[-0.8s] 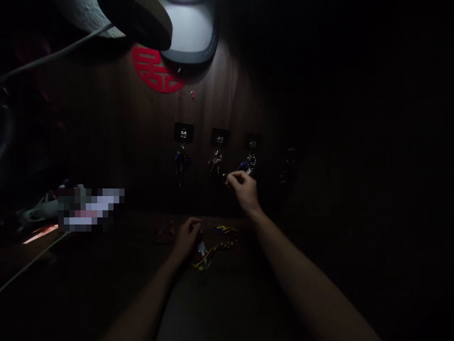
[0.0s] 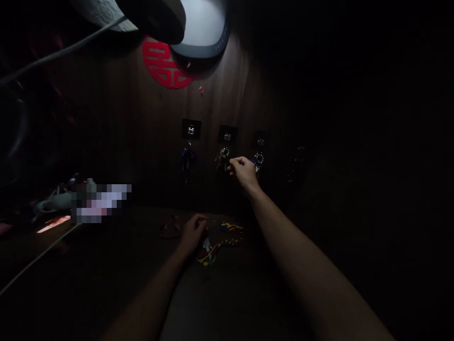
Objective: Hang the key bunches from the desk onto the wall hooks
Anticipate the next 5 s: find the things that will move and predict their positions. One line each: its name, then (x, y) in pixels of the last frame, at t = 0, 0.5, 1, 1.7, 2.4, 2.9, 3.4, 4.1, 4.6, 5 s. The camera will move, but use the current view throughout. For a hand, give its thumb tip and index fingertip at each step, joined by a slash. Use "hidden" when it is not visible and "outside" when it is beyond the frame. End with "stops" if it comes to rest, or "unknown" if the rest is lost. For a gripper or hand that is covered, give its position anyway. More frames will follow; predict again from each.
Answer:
key with dark red loop: hidden hidden hidden hidden hidden hidden hidden (221, 239) (229, 237) (283, 205)
keys with yellow cord: (231, 226) (231, 226) (231, 226) (231, 232) (227, 238) hidden hidden hidden hidden (233, 242)
right hand: (231, 160)/(232, 163) (236, 215)/(238, 219) (247, 222)/(246, 226) (239, 233)/(236, 233) (232, 233)/(228, 231) (235, 229)/(232, 228) (229, 232)/(228, 226) (221, 239)/(223, 230) (233, 227)/(232, 229) (287, 195)/(287, 199)

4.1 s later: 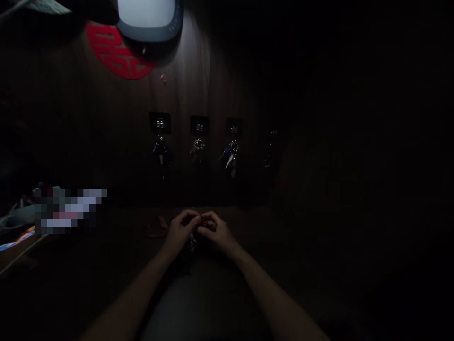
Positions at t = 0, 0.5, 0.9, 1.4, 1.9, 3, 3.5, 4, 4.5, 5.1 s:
key with dark red loop: (199, 230) (206, 227) (257, 189) (277, 154) (272, 158) hidden hidden hidden hidden hidden
keys with yellow cord: hidden hidden (216, 231) (216, 231) (216, 231) (216, 231) (208, 229) stops
left hand: (200, 217)/(199, 218) (199, 216)/(199, 218) (194, 220)/(195, 220) (194, 222)/(196, 222) (195, 222)/(196, 223) (182, 216)/(186, 213) (182, 223)/(190, 218) (196, 233)/(203, 229) (183, 224)/(191, 218) (197, 226)/(202, 220)
right hand: (198, 230)/(201, 221) (208, 217)/(210, 219) (259, 178)/(260, 182) (280, 141)/(283, 146) (271, 153)/(274, 157) (229, 211)/(230, 209) (212, 233)/(208, 232) (217, 233)/(214, 234) (220, 228)/(218, 230) (215, 221)/(208, 224)

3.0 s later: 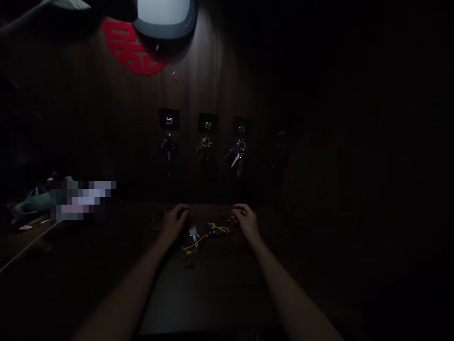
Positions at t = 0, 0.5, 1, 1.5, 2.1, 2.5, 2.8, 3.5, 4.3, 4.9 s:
keys with yellow cord: (218, 228) (211, 226) (209, 224) (208, 223) (211, 222) (210, 219) (208, 217) (237, 208) (284, 172) (278, 153)
left hand: (187, 211)/(190, 209) (186, 217)/(194, 213) (199, 229)/(207, 225) (187, 219)/(195, 213) (201, 222)/(206, 216) (207, 221)/(210, 221) (206, 218)/(207, 220) (200, 217)/(202, 217) stops
right hand: (233, 209)/(234, 207) (215, 229)/(211, 228) (220, 229)/(217, 230) (223, 224)/(221, 227) (220, 218)/(213, 220) (219, 216)/(213, 213) (211, 222)/(211, 220) (240, 202)/(241, 205) (284, 166)/(285, 164) (276, 150)/(279, 146)

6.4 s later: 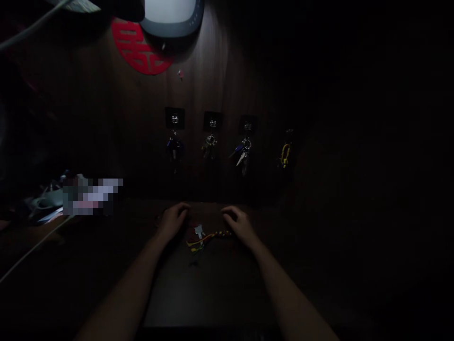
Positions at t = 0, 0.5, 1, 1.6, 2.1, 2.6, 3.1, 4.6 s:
silver key with red cord: (199, 231) (199, 231) (198, 225) (203, 218) (201, 215) (209, 209) (243, 198) (286, 155)
multicolored braided cord keychain: (211, 236) (208, 237) (213, 242) (219, 242) stops
left hand: (187, 211)/(192, 209) (189, 224)/(192, 223) (190, 208)/(190, 210) (203, 208)/(202, 212) (197, 205)/(195, 201) (198, 206)/(198, 202) (198, 211)/(197, 210) (201, 218)/(203, 219)
right hand: (225, 215)/(222, 212) (218, 233)/(217, 232) (222, 233)/(224, 235) (205, 228)/(201, 215) (205, 222)/(203, 217) (215, 212)/(214, 215) (245, 196)/(244, 199) (282, 154)/(283, 156)

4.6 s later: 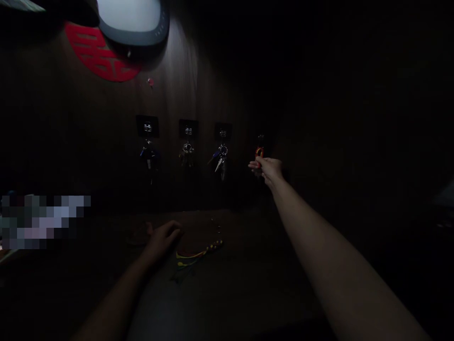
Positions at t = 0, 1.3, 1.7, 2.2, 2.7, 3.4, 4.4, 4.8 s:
multicolored braided cord keychain: (201, 253) (201, 253) (201, 253) (201, 253) (204, 250) (207, 242) (189, 226) (191, 226)
left hand: (181, 230)/(183, 231) (180, 231)/(183, 231) (181, 233)/(184, 233) (181, 234)/(184, 233) (182, 234)/(185, 234) (209, 254)/(212, 238) (184, 220)/(188, 221) (179, 220)/(183, 222)
right hand: (255, 158)/(256, 160) (244, 202)/(242, 200) (226, 215)/(225, 213) (221, 230)/(218, 231) (224, 219)/(222, 220) (209, 215)/(211, 212) (200, 232)/(200, 227) (207, 221)/(205, 220)

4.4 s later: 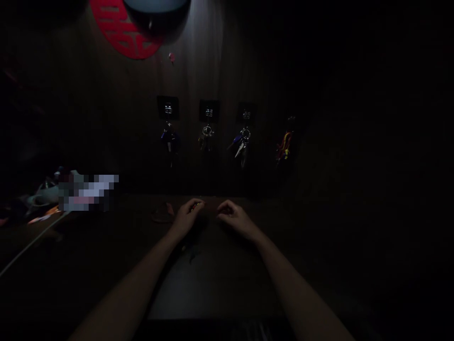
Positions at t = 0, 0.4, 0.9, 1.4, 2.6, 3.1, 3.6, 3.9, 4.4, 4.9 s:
multicolored braided cord keychain: (207, 208) (209, 208) (212, 210) (210, 211) (237, 200) (269, 156) (280, 147) (275, 149) stops
left hand: (202, 203)/(206, 204) (197, 203)/(201, 205) (199, 207)/(206, 205) (206, 207)/(207, 212) (213, 220)/(216, 215) (212, 223)/(217, 221) (212, 223)/(217, 221) (212, 223)/(216, 222) (212, 223)/(216, 223) (206, 219)/(210, 218)
right hand: (218, 216)/(218, 211) (225, 206)/(223, 204) (228, 201)/(223, 204) (219, 211)/(219, 215) (252, 182)/(250, 186) (276, 137)/(275, 139) (293, 126)/(293, 128) (288, 140)/(289, 142) (280, 160)/(281, 162) (250, 196)/(251, 193)

